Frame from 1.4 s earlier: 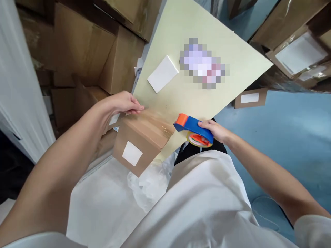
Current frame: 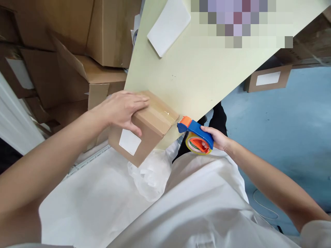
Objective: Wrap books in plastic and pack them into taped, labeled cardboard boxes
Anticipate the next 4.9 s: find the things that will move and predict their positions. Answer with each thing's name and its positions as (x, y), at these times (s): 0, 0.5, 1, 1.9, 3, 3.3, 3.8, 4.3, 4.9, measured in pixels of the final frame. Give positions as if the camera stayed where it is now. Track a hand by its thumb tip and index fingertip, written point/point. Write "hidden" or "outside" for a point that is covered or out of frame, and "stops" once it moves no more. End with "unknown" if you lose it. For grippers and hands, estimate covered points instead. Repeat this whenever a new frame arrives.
blue and orange tape dispenser: (196, 136) (176, 122) (152, 79) (220, 129) (176, 99) (178, 123) (142, 60) (150, 70) (199, 129)
taped cardboard box: (144, 127) (140, 129) (147, 125) (148, 120) (121, 118) (119, 117) (130, 113) (142, 112) (139, 110)
left hand: (144, 121)/(146, 106) (131, 116)/(130, 98) (138, 104)/(122, 83) (145, 99)/(132, 81) (147, 128)/(114, 105) (146, 124)/(110, 104) (140, 125)/(115, 109) (148, 114)/(112, 88) (142, 112)/(107, 89)
right hand: (199, 126)/(198, 136) (181, 113)/(176, 121) (139, 58)/(150, 61) (231, 138)/(215, 113) (190, 108)/(174, 87) (188, 132)/(181, 108) (155, 65)/(141, 54) (165, 78)/(150, 59) (207, 138)/(204, 113)

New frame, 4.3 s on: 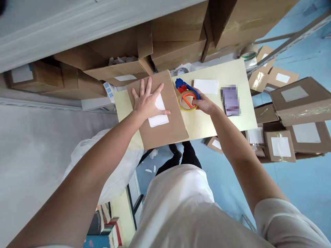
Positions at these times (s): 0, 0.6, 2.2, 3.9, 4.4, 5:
blue and orange tape dispenser: (187, 96) (188, 147) hidden outside stops
taped cardboard box: (158, 110) (156, 110) (144, 103) (149, 116) (148, 129) (153, 117)
left hand: (168, 115)/(161, 84) (169, 112)/(156, 81) (164, 106)/(155, 83) (129, 129)/(134, 122) (127, 124)/(133, 122) (128, 117)/(121, 113)
right hand: (192, 106)/(190, 91) (190, 156)/(194, 139) unknown

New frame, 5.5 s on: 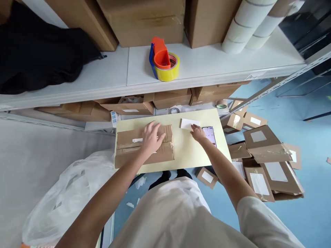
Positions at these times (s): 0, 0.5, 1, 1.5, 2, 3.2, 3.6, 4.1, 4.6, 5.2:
white adhesive label: hidden hidden (191, 119) (193, 118) (180, 109) hidden (177, 113) (180, 128) (138, 173) (128, 184)
left hand: (163, 133)/(160, 124) (177, 133)/(176, 128) (180, 130)/(177, 127) (190, 120)/(192, 121) (181, 114)/(177, 109) unknown
right hand: (192, 132)/(191, 126) (194, 131)/(190, 130) (194, 125)/(195, 127) (193, 125)/(194, 127) (191, 115)/(189, 118) (192, 118)/(190, 118) (192, 117)/(195, 110) (191, 126)/(193, 117) (135, 184)/(133, 176) (125, 194)/(123, 185)

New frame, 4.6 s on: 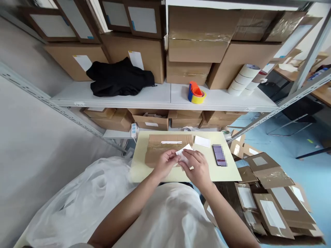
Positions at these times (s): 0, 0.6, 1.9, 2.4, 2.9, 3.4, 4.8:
white adhesive label: (185, 154) (178, 159) (157, 155) (178, 158) (202, 147) (199, 145) (169, 163)
white label backing paper: hidden hidden hidden (161, 156) (155, 118) hidden hidden
left hand: (181, 155)/(180, 155) (168, 163)/(168, 165) (162, 169)/(162, 175) (151, 153)/(149, 156) (152, 123)/(152, 125) unknown
right hand: (181, 162)/(181, 154) (173, 169)/(171, 163) (163, 171)/(164, 172) (186, 157)/(189, 162) (208, 150)/(210, 154) (204, 148)/(205, 150) (181, 161)/(183, 164)

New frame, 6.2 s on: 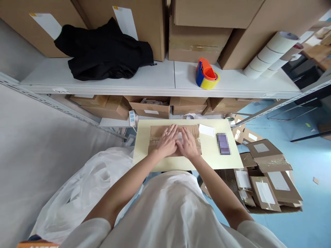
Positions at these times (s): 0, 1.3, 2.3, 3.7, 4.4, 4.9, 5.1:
taped cardboard box: (175, 141) (174, 143) (301, 199) hidden hidden hidden hidden
white adhesive label: (177, 136) (176, 138) (301, 198) hidden hidden hidden hidden
left hand: (176, 142)/(178, 132) (156, 140)/(151, 135) (284, 175)/(272, 161) (139, 194)/(139, 189) outside outside outside
right hand: (179, 141)/(182, 130) (196, 138)/(200, 135) outside/(330, 230) (173, 175)/(167, 170) (149, 205)/(143, 210) outside outside

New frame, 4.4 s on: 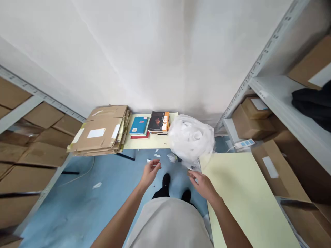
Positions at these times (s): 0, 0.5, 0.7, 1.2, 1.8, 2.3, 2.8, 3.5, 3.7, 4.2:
black and orange book: (159, 121) (159, 121) (159, 121) (159, 122) (151, 126) (151, 127) (159, 134) (226, 197) (244, 218) (258, 216)
left hand: (161, 163)/(160, 162) (142, 152)/(142, 153) (143, 138)/(144, 138) (151, 129)/(151, 130) (144, 133)/(142, 135) (140, 128)/(142, 122) (150, 129)/(153, 132) (204, 174)/(205, 176) (209, 193)/(210, 191) (219, 188)/(217, 188)
right hand: (192, 179)/(186, 173) (164, 153)/(161, 150) (160, 142)/(160, 137) unknown

